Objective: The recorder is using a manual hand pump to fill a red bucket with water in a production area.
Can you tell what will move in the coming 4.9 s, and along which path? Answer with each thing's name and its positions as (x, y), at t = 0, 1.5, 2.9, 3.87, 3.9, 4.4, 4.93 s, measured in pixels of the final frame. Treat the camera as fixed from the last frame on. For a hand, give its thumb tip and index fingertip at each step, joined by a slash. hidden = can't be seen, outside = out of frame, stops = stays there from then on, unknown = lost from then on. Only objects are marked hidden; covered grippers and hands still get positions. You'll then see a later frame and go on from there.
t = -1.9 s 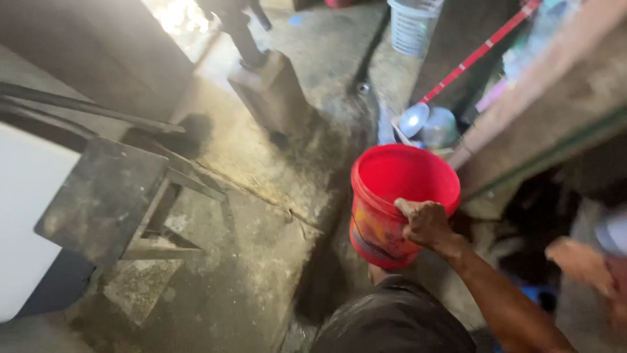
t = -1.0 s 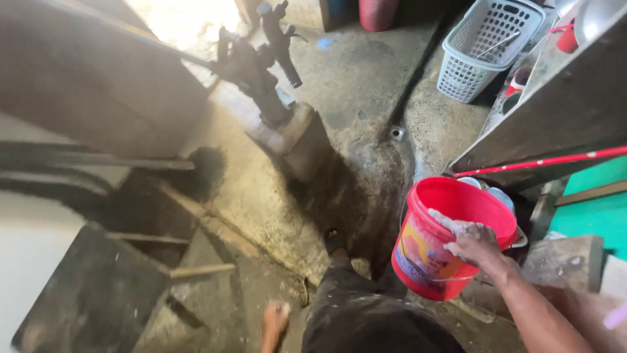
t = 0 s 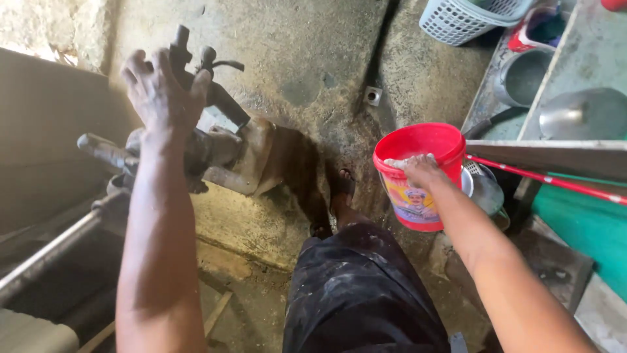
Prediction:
red bucket with printed label: (419, 175) (449, 147) (430, 117) (404, 181) (400, 179) (315, 170) (310, 172)
metal hand pump lever: (34, 265) (34, 265) (34, 265) (34, 265) (34, 265) outside outside
left hand: (205, 81)/(160, 52) (211, 87)/(177, 58) (272, 142)/(247, 138) (235, 223)/(240, 200) (220, 237)/(223, 213) outside outside
right hand: (412, 173)/(386, 162) (424, 138)/(399, 134) (472, 157)/(463, 147) (439, 193)/(437, 165) (436, 192)/(438, 163) (341, 168)/(347, 166) (327, 176)/(324, 178)

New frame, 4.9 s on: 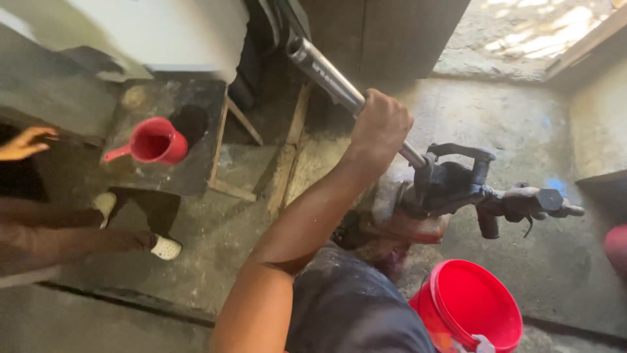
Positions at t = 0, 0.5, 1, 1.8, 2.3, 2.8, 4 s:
red bucket with printed label: (467, 310) (514, 299) (527, 287) (540, 265) (522, 264) (521, 233) (534, 265)
metal hand pump lever: (355, 101) (296, 108) (308, 179) (382, 212) (334, 191) (361, 109) (360, 197)
left hand: (381, 132)/(379, 132) (347, 93)/(326, 108) (315, 146)/(308, 150) (364, 179)/(363, 181) (323, 157)/(322, 156) (406, 92)/(403, 86) (330, 166)/(323, 161)
right hand: (470, 332)/(462, 326) (515, 309)/(524, 317) (537, 305)/(537, 309) (532, 296)/(534, 296) (532, 265)/(534, 266) (526, 248)/(531, 251) (544, 268)/(543, 268)

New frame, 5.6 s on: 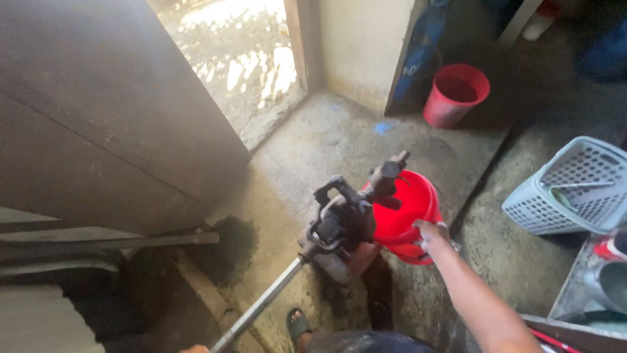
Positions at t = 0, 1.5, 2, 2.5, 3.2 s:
red bucket with printed label: (405, 216) (408, 215) (402, 207) (410, 201) (405, 203)
metal hand pump lever: hidden hidden (230, 255) (251, 276) (264, 289)
right hand: (413, 222)/(419, 221) (422, 222)/(429, 220) (415, 216)/(417, 214) (426, 215)/(435, 212) (422, 214)/(429, 212)

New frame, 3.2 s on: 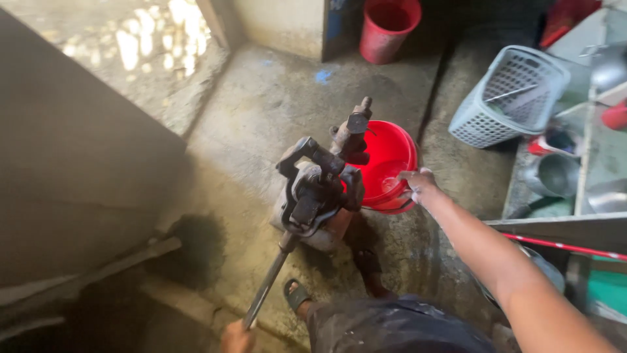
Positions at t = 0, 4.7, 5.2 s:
metal hand pump lever: (258, 302) hidden (285, 272)

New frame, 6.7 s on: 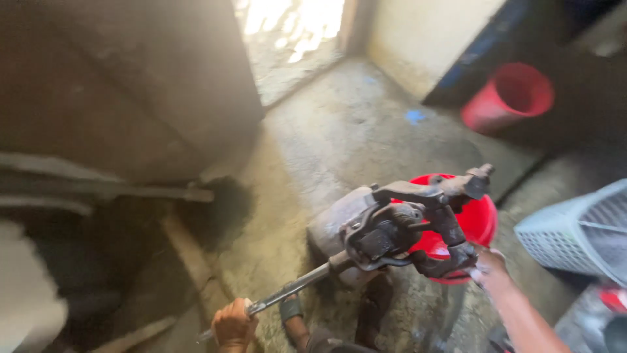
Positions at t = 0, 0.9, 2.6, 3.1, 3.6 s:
red bucket with printed label: (450, 227) (432, 227) (427, 202) (427, 184) (434, 220)
metal hand pump lever: (265, 304) hidden (294, 274) (266, 279) (234, 284)
right hand: (466, 246)/(462, 244) (428, 228)/(432, 229) (448, 211)/(443, 202) (434, 208)/(442, 206) (442, 243)/(453, 239)

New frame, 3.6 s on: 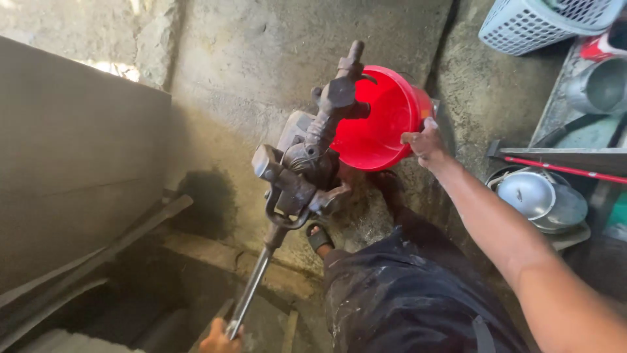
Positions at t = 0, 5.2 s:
red bucket with printed label: (380, 118) (181, 295)
metal hand pump lever: (244, 302) (250, 259)
left hand: (240, 324)/(228, 329) (248, 270)/(239, 278)
right hand: (401, 138)/(411, 124) (162, 252)/(123, 234)

